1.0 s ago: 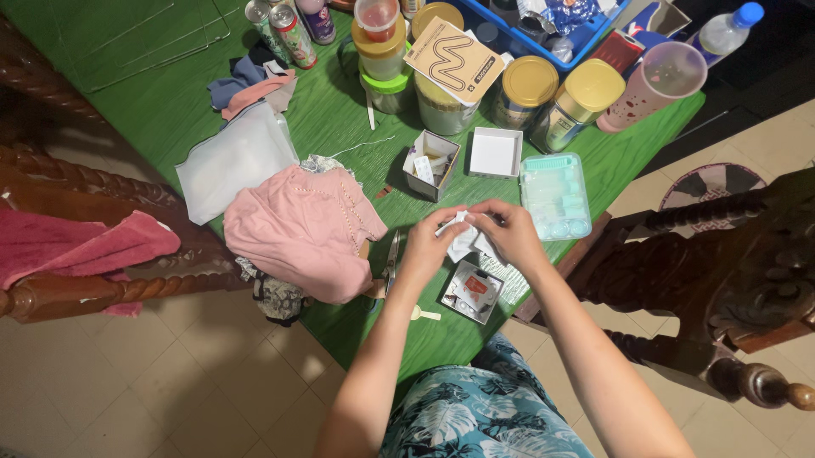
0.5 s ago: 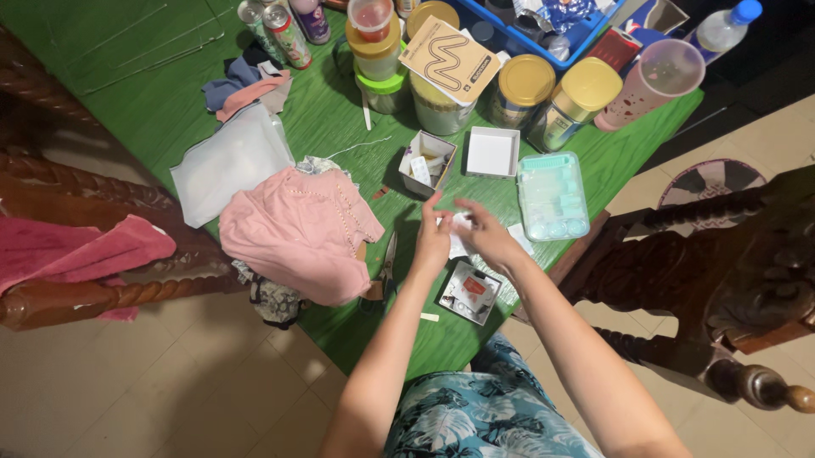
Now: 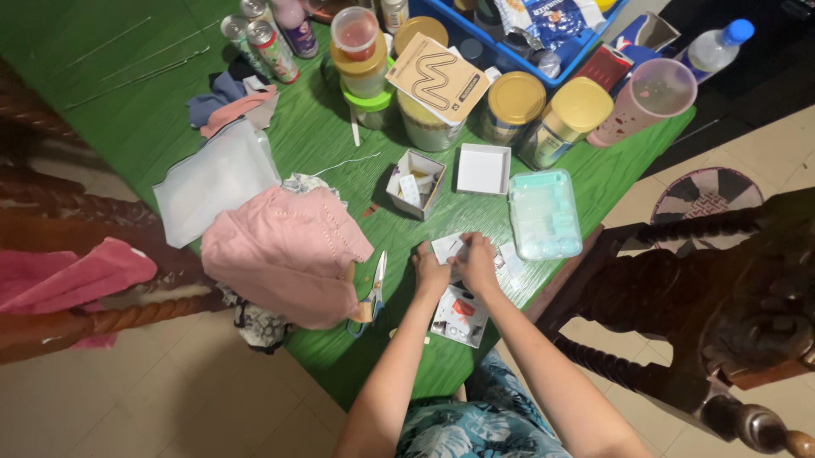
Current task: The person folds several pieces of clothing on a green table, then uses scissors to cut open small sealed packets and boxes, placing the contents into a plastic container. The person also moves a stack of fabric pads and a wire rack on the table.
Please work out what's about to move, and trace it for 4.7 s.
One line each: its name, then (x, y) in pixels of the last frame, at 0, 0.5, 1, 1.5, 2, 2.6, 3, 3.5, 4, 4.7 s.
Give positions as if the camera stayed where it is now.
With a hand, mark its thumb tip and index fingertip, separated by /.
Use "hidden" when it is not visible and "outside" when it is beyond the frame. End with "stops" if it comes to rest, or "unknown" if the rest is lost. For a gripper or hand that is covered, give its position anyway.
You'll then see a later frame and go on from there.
stack of small white and blue sachets: (450, 249) (446, 257) (418, 248) (420, 256) (446, 241) (481, 162) (466, 192) (468, 205) (437, 214) (460, 224)
white square box lid: (483, 169) (483, 169) (483, 169) (483, 169) (483, 169) (483, 159) (465, 188) (468, 203) (469, 221) (403, 266)
left hand: (449, 261)/(425, 243) (443, 264)/(437, 234) (417, 257)/(406, 246) (418, 264)/(400, 240) (442, 252)/(432, 233) (462, 191)/(464, 163) (449, 221)/(457, 201) (448, 229)/(455, 221) (440, 231)/(444, 231) (416, 296)/(414, 291)
right hand: (452, 259)/(465, 239) (450, 264)/(453, 247) (506, 280)/(512, 260) (497, 270)/(497, 251) (476, 265)/(464, 245) (478, 253)/(475, 236) (484, 259)/(483, 253) (502, 233)/(499, 229) (508, 236)/(501, 229) (464, 312)/(465, 294)

